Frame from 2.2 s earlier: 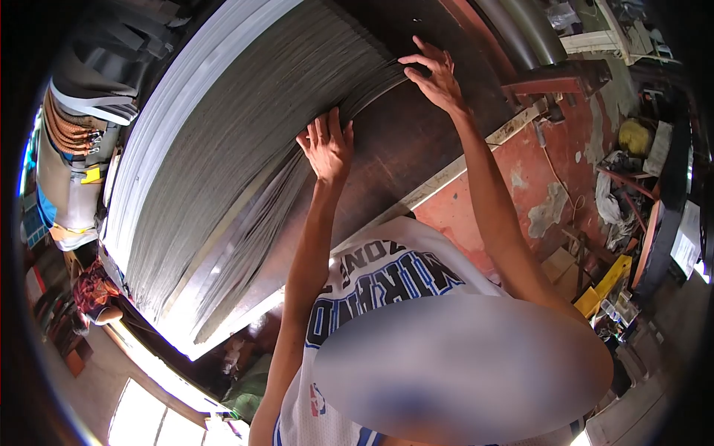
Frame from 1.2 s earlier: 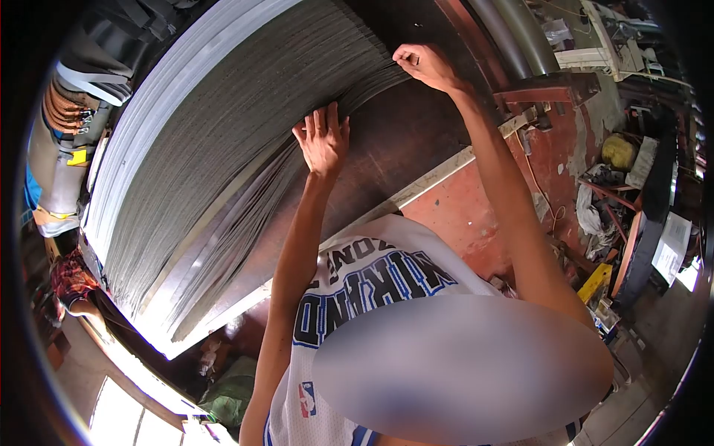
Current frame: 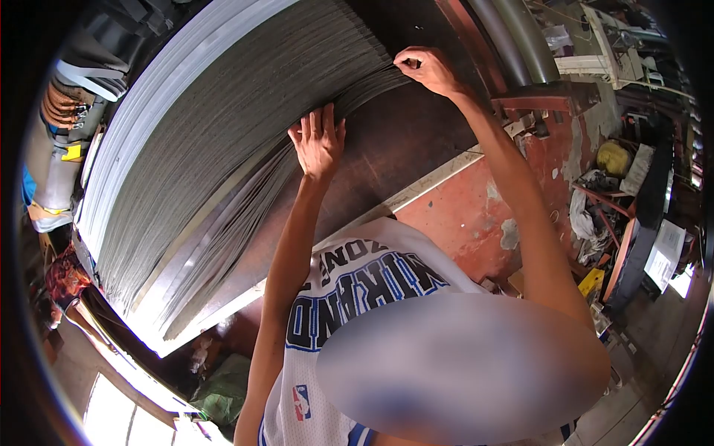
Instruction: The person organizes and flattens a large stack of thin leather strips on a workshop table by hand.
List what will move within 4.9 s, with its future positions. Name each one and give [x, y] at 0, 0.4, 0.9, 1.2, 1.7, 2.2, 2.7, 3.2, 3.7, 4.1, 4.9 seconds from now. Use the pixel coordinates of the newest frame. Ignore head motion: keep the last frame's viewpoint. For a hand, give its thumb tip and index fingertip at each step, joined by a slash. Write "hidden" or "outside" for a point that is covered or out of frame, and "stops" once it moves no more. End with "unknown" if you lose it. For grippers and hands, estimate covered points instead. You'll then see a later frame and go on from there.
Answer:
stack of dark grey leather strips: [226, 134] [226, 136] [226, 136] [228, 132] [229, 126] [229, 126] [230, 123] [230, 120] [237, 113] stops
left hand: [342, 121]/[328, 103] [343, 121]/[328, 103] [343, 120]/[328, 103] [343, 121]/[330, 103] [342, 120]/[329, 102] [342, 120]/[330, 101] [342, 119]/[337, 98] [339, 118]/[337, 93] stops
right hand: [399, 65]/[397, 61] [400, 66]/[398, 62] [400, 66]/[400, 62] [415, 71]/[409, 58] [386, 94]/[399, 62] stops

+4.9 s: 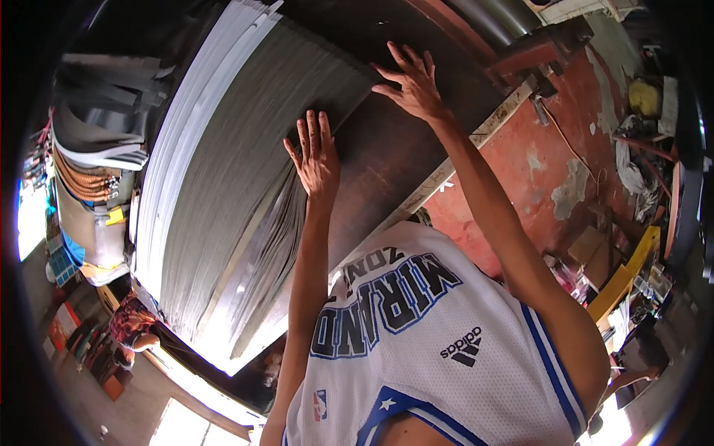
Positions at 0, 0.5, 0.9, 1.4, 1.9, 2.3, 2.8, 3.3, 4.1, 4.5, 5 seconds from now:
stack of dark grey leather strips: [243, 158] [235, 180] [228, 196] [226, 203] [227, 205] [225, 215] [222, 220] [221, 222] [239, 192] [240, 190] [248, 168]
left hand: [330, 138]/[322, 112] [321, 139]/[319, 111] [323, 138]/[318, 110] [308, 192]/[290, 170] [282, 211]/[260, 199] [273, 230]/[250, 220] [256, 249]/[235, 240] [249, 268]/[229, 260] [259, 242]/[238, 229] [250, 248]/[232, 234] [277, 213]/[263, 196]
right hand: [373, 91]/[372, 68] [363, 95]/[343, 77] [344, 124]/[319, 100] [339, 122]/[314, 104] [341, 120]/[317, 103] [340, 117]/[316, 103] [343, 111]/[321, 98] [352, 104]/[329, 89] [421, 54]/[403, 35] [404, 67]/[386, 48] unknown

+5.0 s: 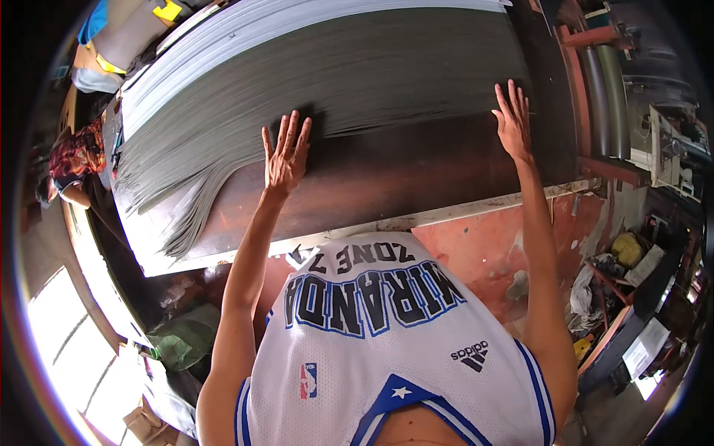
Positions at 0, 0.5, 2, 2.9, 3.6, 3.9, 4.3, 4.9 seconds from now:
stack of dark grey leather strips: [315, 83] [307, 86] [233, 116] [210, 125] [222, 112] [204, 125] [179, 148] [161, 158]
left hand: [309, 145]/[311, 119] [441, 127]/[463, 106] [223, 191]/[203, 175] [177, 200]/[162, 186] [169, 200]/[148, 204] [168, 201]/[148, 202] [176, 200]/[159, 184] [166, 205]/[150, 193]

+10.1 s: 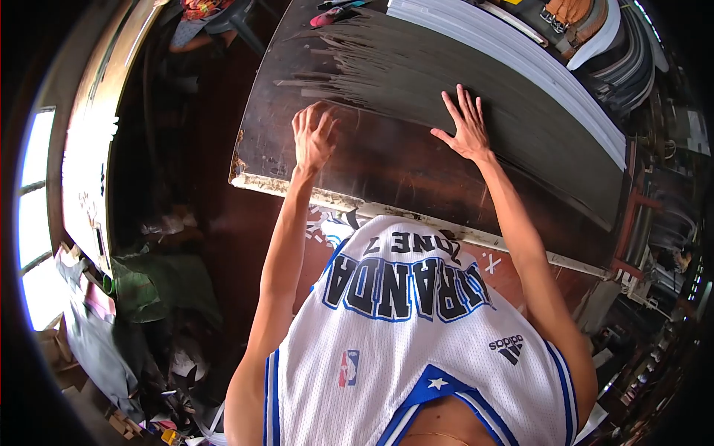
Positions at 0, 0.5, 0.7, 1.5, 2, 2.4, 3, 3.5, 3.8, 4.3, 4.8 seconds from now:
left hand: [336, 121]/[334, 105] [349, 115]/[352, 103] [350, 115]/[351, 104] [352, 115]/[353, 107] [351, 117]/[354, 108] [349, 119]/[356, 108] [352, 111]/[353, 104] [345, 112]/[345, 104] [342, 116]/[342, 108] stops

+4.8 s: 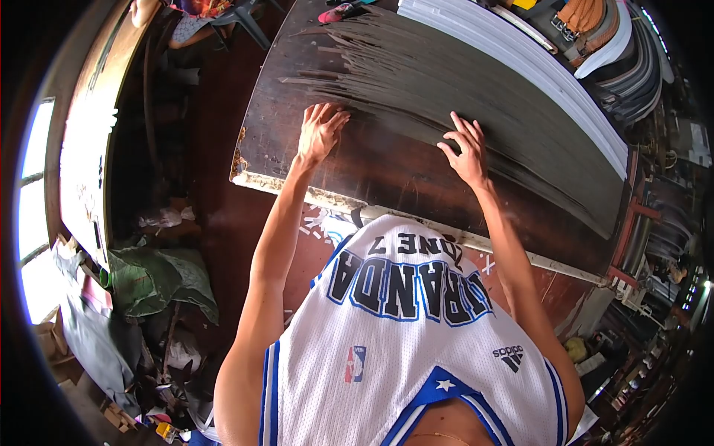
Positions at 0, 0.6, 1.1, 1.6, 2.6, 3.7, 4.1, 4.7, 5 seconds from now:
single long dark leather strip: [450, 145] [453, 154] [452, 162] [486, 176] [487, 178] [511, 243] [511, 243] [511, 243] [494, 236]
left hand: [345, 121]/[347, 113] [340, 133]/[345, 124] [344, 148]/[346, 140] [351, 157]/[355, 152] [245, 133]/[244, 134] [339, 191]/[337, 169] [346, 198]/[342, 188] [352, 197]/[349, 185] [339, 193]/[343, 182]
right hand: [440, 144]/[448, 137] [441, 144]/[448, 138] [436, 155]/[444, 142] [437, 171]/[439, 155] [545, 215]/[548, 217] [572, 259]/[578, 268] stops

